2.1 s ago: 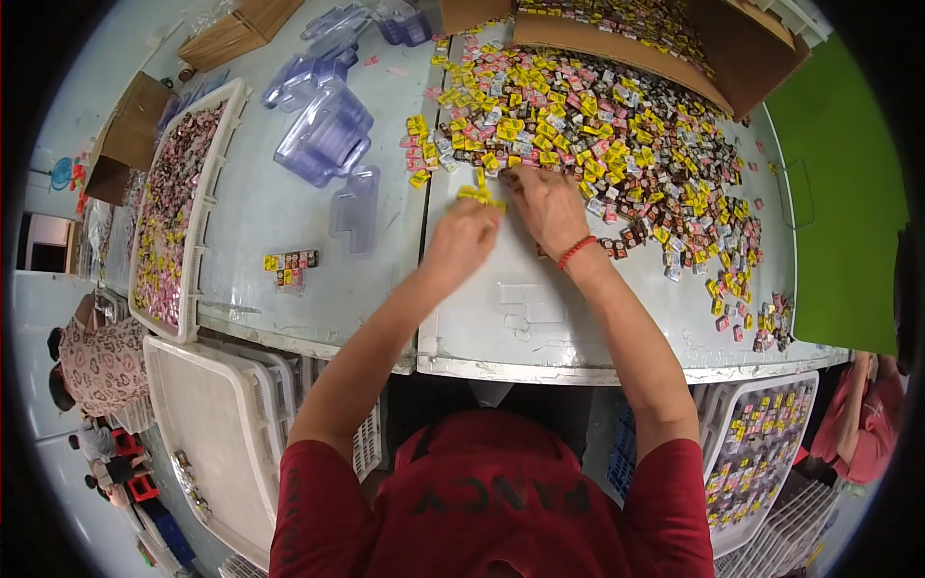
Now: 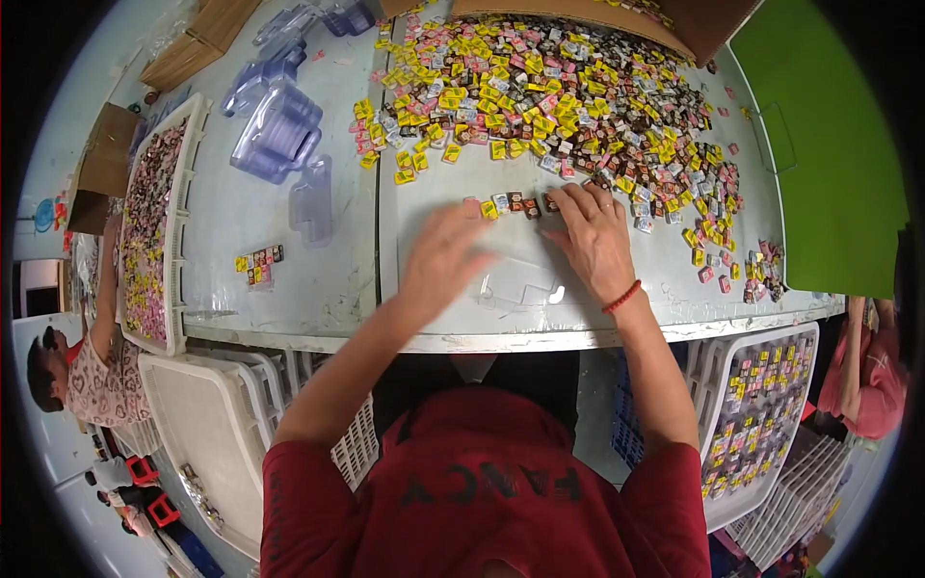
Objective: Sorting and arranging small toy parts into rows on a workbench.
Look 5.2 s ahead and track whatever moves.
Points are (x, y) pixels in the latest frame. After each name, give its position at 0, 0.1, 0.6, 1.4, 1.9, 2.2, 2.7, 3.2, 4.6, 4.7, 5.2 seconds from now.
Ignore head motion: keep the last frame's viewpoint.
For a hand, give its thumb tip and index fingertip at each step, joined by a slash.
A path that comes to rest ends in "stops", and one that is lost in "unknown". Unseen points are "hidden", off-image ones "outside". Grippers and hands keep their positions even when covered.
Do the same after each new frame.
row of small colorful toy cartons: (513, 205) (509, 206) (512, 203) (517, 197) (518, 261) (511, 265) (505, 269) (523, 269) hidden hidden hidden
left hand: (490, 260)/(488, 224) (473, 236)/(473, 201) (488, 226)/(493, 194) (502, 210)/(511, 185) (503, 277)/(507, 254) (499, 279)/(499, 262) (491, 278)/(491, 259) (529, 307)/(520, 244) (529, 277)/(539, 257) stops
right hand: (559, 228)/(559, 194) (554, 225)/(552, 188) (542, 220)/(540, 189) (534, 206)/(529, 179) (540, 261)/(532, 239) (533, 277)/(527, 252) (485, 312)/(524, 260) (583, 217)/(597, 201) (550, 263)/(561, 256) (550, 262)/(561, 257) (553, 268)/(553, 258)

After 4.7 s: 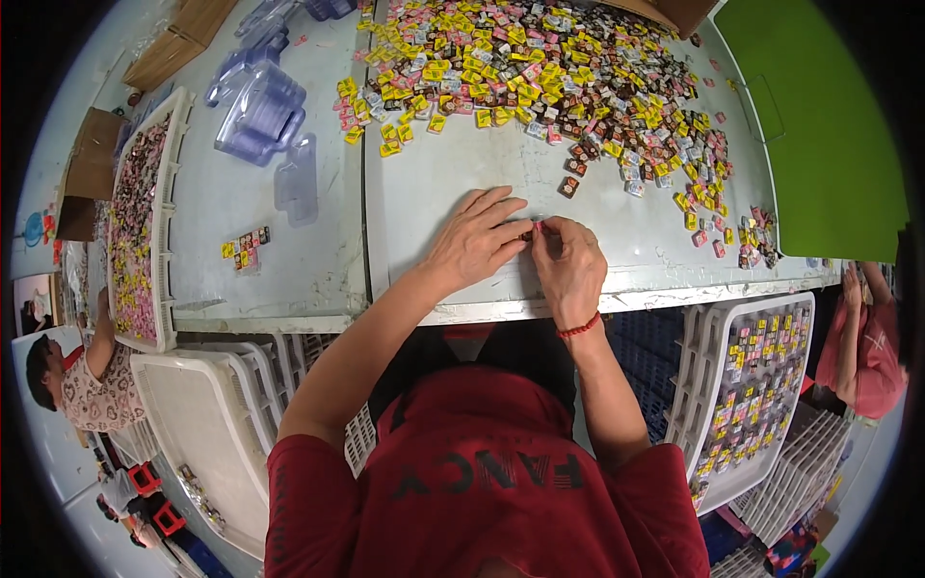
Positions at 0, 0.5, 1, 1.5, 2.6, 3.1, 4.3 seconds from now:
row of small colorful toy cartons: hidden hidden (516, 232) (489, 229) stops
small bunch of brown, silver and yellow toy cartons: hidden hidden hidden (565, 187) (591, 187) (607, 207) (611, 205)
left hand: (520, 245)/(528, 225) (520, 244)/(524, 225) (515, 241)/(519, 220) (550, 208)/(552, 186) (584, 201)/(592, 183) (589, 213)/(595, 195) (605, 212)/(612, 201)
right hand: (539, 228)/(550, 223) (542, 235)/(542, 223) (520, 254)/(543, 224) (622, 204)/(630, 183) (620, 223)/(629, 209) (622, 219)/(631, 206) (686, 218)/(691, 214)

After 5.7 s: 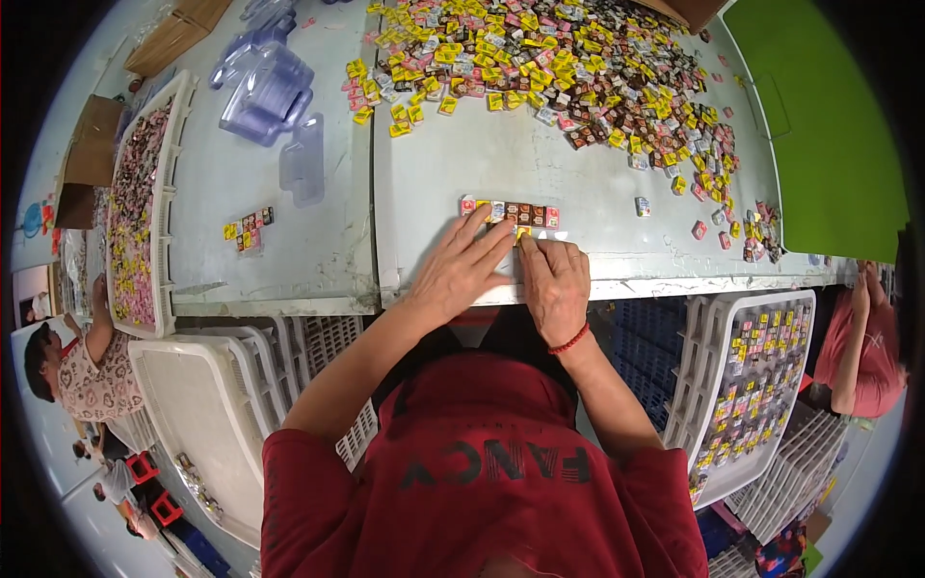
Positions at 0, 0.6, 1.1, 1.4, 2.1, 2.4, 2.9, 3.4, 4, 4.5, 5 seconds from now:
clear plastic blister tray: (512, 225) (513, 224) (481, 225) (259, 227) (250, 227) (244, 232) stops
clear plastic blister tray: hidden hidden hidden hidden hidden hidden hidden (310, 153) (310, 152) (305, 153) (489, 239)
row of small colorful toy cartons: (506, 212) (508, 215) (468, 221) (250, 222) (242, 223) stops
small bunch of brown, silver and yellow toy cartons: (520, 233) (504, 239) (470, 243) (259, 240) (251, 238) (243, 243) stops
left hand: (500, 272)/(508, 238) (485, 211)/(487, 199) (471, 199)/(469, 199) (273, 201)/(278, 195) (253, 209)/(259, 208) (275, 184)/(270, 182) (345, 152)/(332, 161) (333, 151)/(332, 156) (317, 150)/(311, 161) (317, 139)/(311, 155) (500, 262)/(498, 241)
right hand: (529, 257)/(527, 238) (556, 220)/(562, 202) (537, 218)/(541, 201) (519, 217)/(525, 204) (526, 215)/(531, 200) (516, 216)/(525, 201) (504, 222)/(508, 209) (502, 223)/(505, 210) (495, 228)/(494, 215) (497, 229)/(500, 216) (556, 225)/(558, 214)

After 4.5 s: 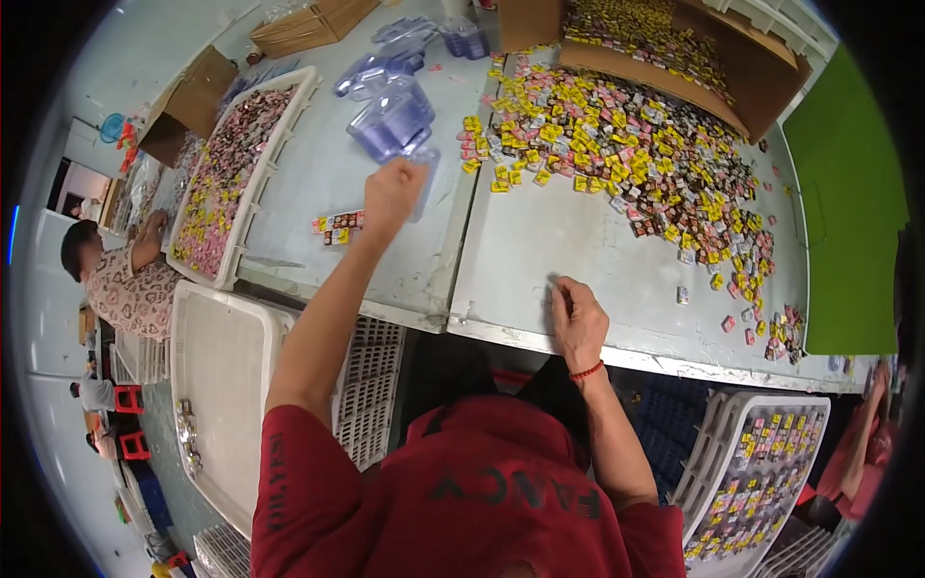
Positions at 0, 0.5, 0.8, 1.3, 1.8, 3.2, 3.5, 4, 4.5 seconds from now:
clear plastic blister tray: (416, 179) (553, 290) (563, 283) (570, 281) (570, 281) (554, 302) (534, 292) (543, 284) (545, 287)
left hand: (425, 172)/(415, 184) (553, 318)/(556, 299) (540, 305)/(547, 281) (618, 231)/(630, 211) (611, 241)/(617, 230) (552, 287)/(539, 259) (545, 282)/(538, 249) (529, 254)/(531, 237) (567, 240)/(577, 223)
right hand: (557, 290)/(562, 279) (606, 298)/(610, 289) (598, 307)/(610, 292) (631, 233)/(643, 212) (633, 264)/(643, 242) (583, 302)/(603, 269) (597, 279)/(590, 262) (617, 281)/(619, 265) (614, 260)/(620, 243)

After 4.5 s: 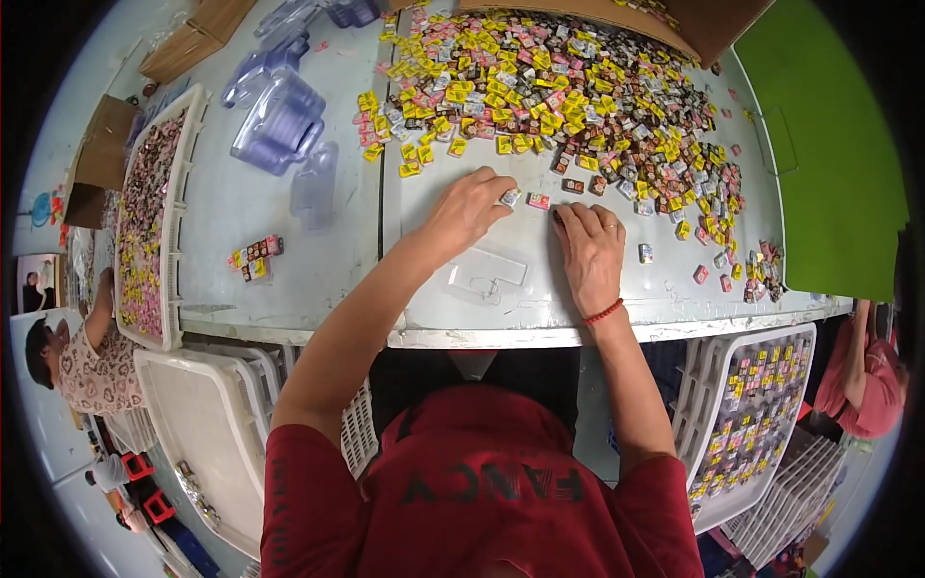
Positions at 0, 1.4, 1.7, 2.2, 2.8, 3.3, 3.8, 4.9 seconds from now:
row of small mixed-color toy cartons: hidden hidden hidden hidden hidden (538, 188) (537, 193) (538, 208)
left hand: (504, 211)/(511, 189) (535, 193)/(531, 176) (555, 204)/(544, 180) (517, 211)/(518, 170) (516, 184)/(501, 177) (526, 206)/(533, 170) (508, 214)/(513, 186) (513, 238)/(521, 190)
right hand: (561, 225)/(565, 205) (603, 217)/(608, 201) (588, 200)/(592, 184) (580, 193)/(581, 179) (565, 188)/(570, 180) (551, 197)/(554, 169) (563, 201)/(561, 172) (562, 224)/(570, 201)

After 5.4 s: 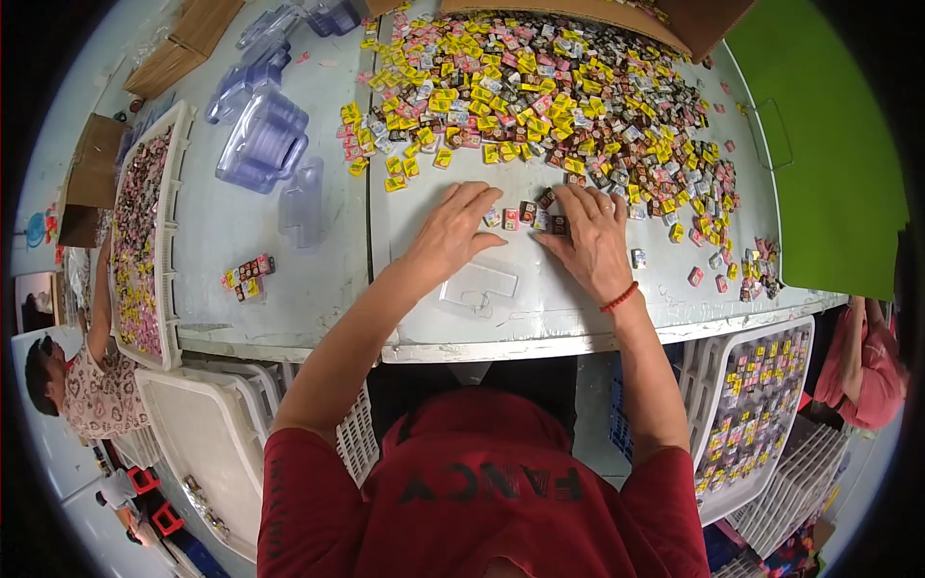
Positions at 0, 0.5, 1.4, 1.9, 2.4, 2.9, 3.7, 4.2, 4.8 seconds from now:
row of small mixed-color toy cartons: (528, 217) (534, 222) (547, 223) (547, 223) (545, 224) (543, 226) (548, 224) (557, 219) (514, 244)
small brown toy carton: (546, 198) (551, 208) (558, 199) (560, 283) (566, 258) (566, 258) (566, 258) (566, 258) hidden
left hand: (499, 240)/(504, 197) (510, 235)/(515, 196) (412, 191)/(408, 177) (486, 229)/(482, 198) (506, 233)/(519, 192) (513, 237)/(524, 203) (521, 239)/(537, 213) (531, 229)/(546, 207) (485, 256)/(498, 233)
right hand: (545, 232)/(559, 192) (545, 234)/(552, 196) (565, 210)/(560, 184) (567, 289)/(568, 263) (581, 269)/(598, 236) (586, 247)/(591, 209) (579, 245)/(575, 212) (581, 240)/(572, 211) (537, 265)/(534, 238)

